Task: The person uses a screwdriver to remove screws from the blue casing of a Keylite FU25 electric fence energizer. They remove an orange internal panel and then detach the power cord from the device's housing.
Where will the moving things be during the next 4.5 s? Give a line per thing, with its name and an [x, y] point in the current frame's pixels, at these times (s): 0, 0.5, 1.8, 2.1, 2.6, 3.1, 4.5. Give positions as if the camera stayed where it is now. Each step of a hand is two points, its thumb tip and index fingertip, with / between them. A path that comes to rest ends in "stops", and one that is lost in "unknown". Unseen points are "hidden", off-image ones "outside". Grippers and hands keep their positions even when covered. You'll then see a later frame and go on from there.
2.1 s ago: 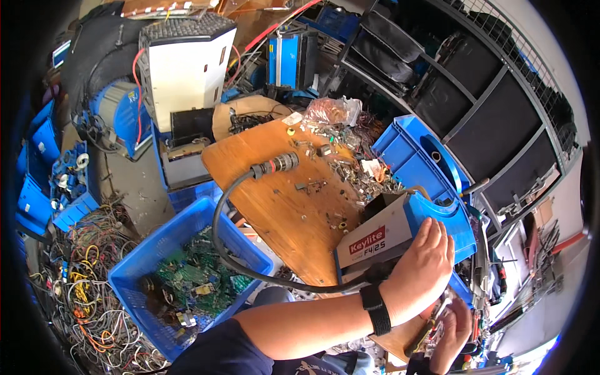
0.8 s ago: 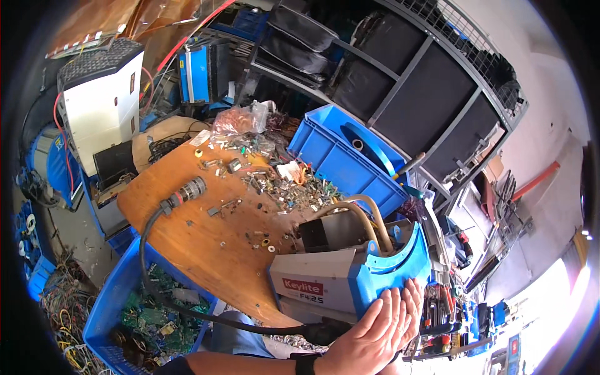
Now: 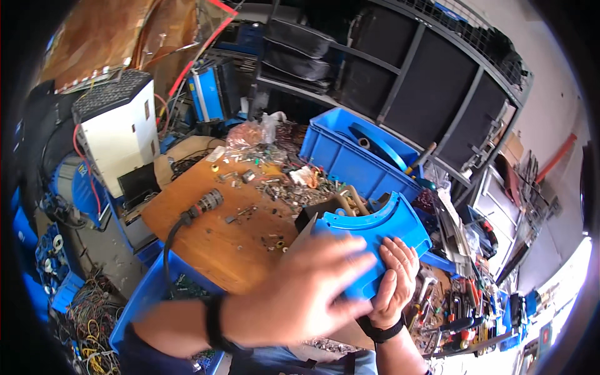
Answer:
blue and grey Keylite device: [370, 244] [341, 238] [344, 239] [345, 238] [348, 240] [330, 230] [341, 239]
cream hose with metal fitting: [343, 203] [343, 203] [297, 161] [299, 164] [306, 173] [309, 187] hidden
left hand: [361, 296]/[367, 255] [298, 208]/[304, 202] [281, 169]/[281, 171] [284, 171]/[281, 172] [293, 185]/[292, 188] [283, 189]/[290, 194] [292, 171]/[293, 179]
right hand: [391, 271]/[383, 250] [383, 254]/[375, 236] [375, 250]/[369, 232] [374, 250]/[369, 231] [372, 249]/[367, 230] [357, 243]/[360, 225] [423, 230]/[407, 229]

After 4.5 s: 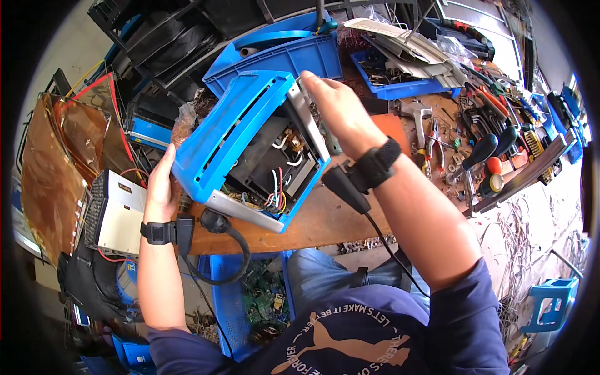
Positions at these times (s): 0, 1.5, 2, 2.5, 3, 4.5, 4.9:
blue and grey Keylite device: [251, 150] [229, 147] [224, 144] [253, 116] [262, 130] stops
cream hose with metal fitting: hidden hidden hidden [182, 185] [182, 185] [173, 205] [188, 199]
left hand: [168, 146]/[186, 143] [187, 183]/[187, 167] [213, 172]/[205, 164] [278, 146]/[251, 152] [210, 200]/[212, 198] [241, 243]/[240, 232] [259, 252]/[257, 241]
right hand: [305, 75]/[313, 86] [222, 101]/[246, 86] [236, 162]/[248, 114] [292, 96]/[288, 85] [327, 126]/[326, 95] [368, 262]/[362, 242] [334, 261]/[327, 242]

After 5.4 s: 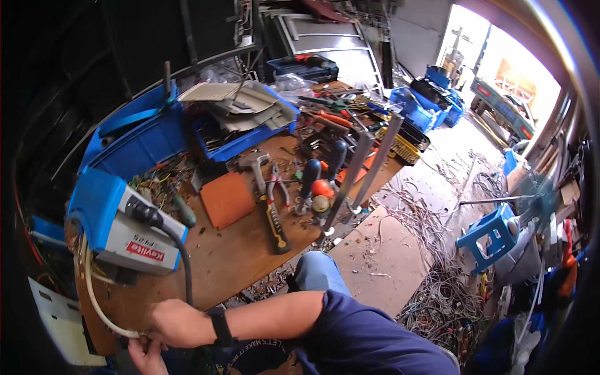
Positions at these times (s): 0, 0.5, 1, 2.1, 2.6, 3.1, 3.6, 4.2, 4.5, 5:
small metal socket wrench: hidden hidden hidden hidden [377, 122] [420, 135] [245, 245] [245, 238] [249, 223] [343, 306]
left hand: [154, 338]/[150, 334] [152, 338]/[139, 329] [121, 324]/[136, 323] [118, 331]/[124, 330] [124, 331]/[128, 325] [134, 333]/[136, 323] [141, 332]/[141, 323] [143, 328]/[143, 320] [140, 327]/[142, 319] [119, 319]/[130, 315]
right hand: [159, 336]/[159, 327] [142, 336]/[139, 326] [299, 368]/[281, 360] [343, 148]/[342, 150] [383, 133]/[379, 130] [424, 158]/[412, 149] [273, 249]/[261, 237] [260, 244]/[253, 227] [258, 233]/[254, 242] [353, 307]/[343, 301]

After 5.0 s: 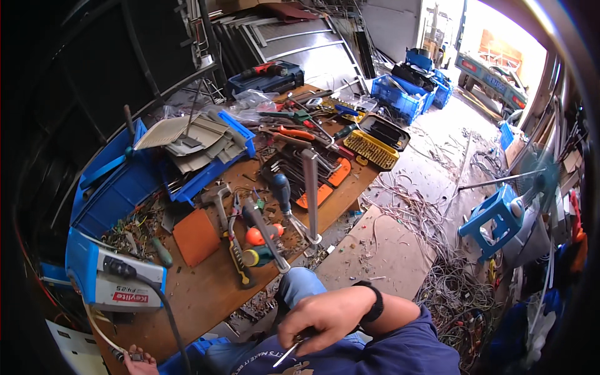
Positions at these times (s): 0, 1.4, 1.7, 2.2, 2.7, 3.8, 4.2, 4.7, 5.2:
cream hose with metal fitting: [96, 328] [105, 335] [102, 336] [94, 343] [91, 341] [82, 341] [93, 338] [98, 333] [101, 333]
small metal socket wrench: [289, 352] hidden hidden hidden hidden hidden hidden hidden [195, 321]
left hand: [125, 350]/[133, 346] [152, 351]/[142, 343] [150, 359]/[141, 347] [142, 372]/[130, 349] [139, 349]/[137, 348] [122, 347]/[120, 342] [141, 352]/[132, 339] [151, 356]/[137, 341] [162, 364]/[149, 349]
right hand: [298, 354]/[291, 347] [394, 190]/[389, 188] [370, 189]/[372, 194] [371, 197]/[372, 198] [368, 202]/[366, 198] [366, 206]/[362, 196] [376, 245]/[364, 239] [329, 295]/[318, 287] [209, 329]/[197, 327]

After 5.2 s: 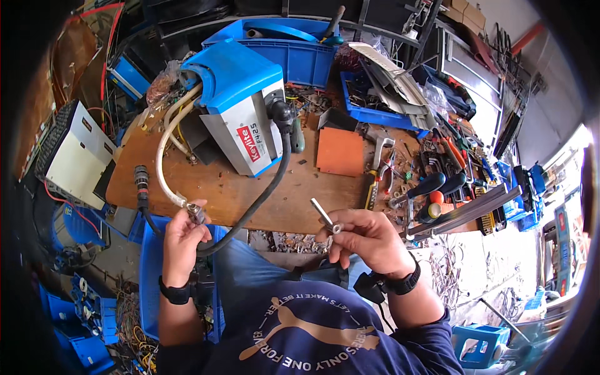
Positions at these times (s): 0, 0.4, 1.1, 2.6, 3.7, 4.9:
small metal socket wrench: [326, 218] [299, 211] [471, 287] hidden hidden hidden
left hand: [203, 227]/[204, 203] [209, 227]/[210, 204] [198, 227]/[198, 209] [147, 176]/[153, 181] [154, 188]/[160, 189] [176, 185]/[176, 189]
right hand: [336, 236]/[322, 225] [310, 231]/[301, 218] [467, 294]/[467, 283] [497, 164]/[496, 164] [474, 150]/[474, 151] [556, 159]/[551, 150]

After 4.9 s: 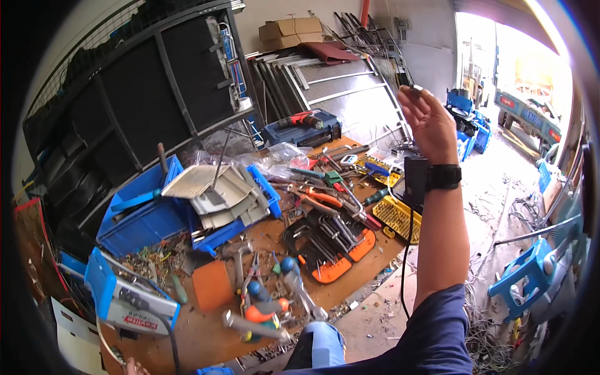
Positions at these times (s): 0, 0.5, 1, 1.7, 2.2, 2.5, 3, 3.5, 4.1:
cream hose with metal fitting: [103, 339] [103, 341] [110, 343] [115, 341] [116, 343] [115, 345] [118, 343] [109, 347] [102, 342]
small metal socket bit: [414, 90] outside [155, 360] [148, 354] [143, 368] [144, 371] [148, 371] hidden hidden
left hand: [129, 358]/[131, 360] [142, 372]/[139, 363] [151, 373]/[147, 362] [157, 372]/[152, 361] outside/[150, 371] outside/[149, 372] outside/[155, 374] outside/[146, 374] outside
right hand: [426, 92]/[413, 88] outside [156, 362]/[156, 356] [148, 356]/[149, 355] [145, 370]/[144, 367] [147, 372]/[144, 368] outside/[147, 369] outside outside

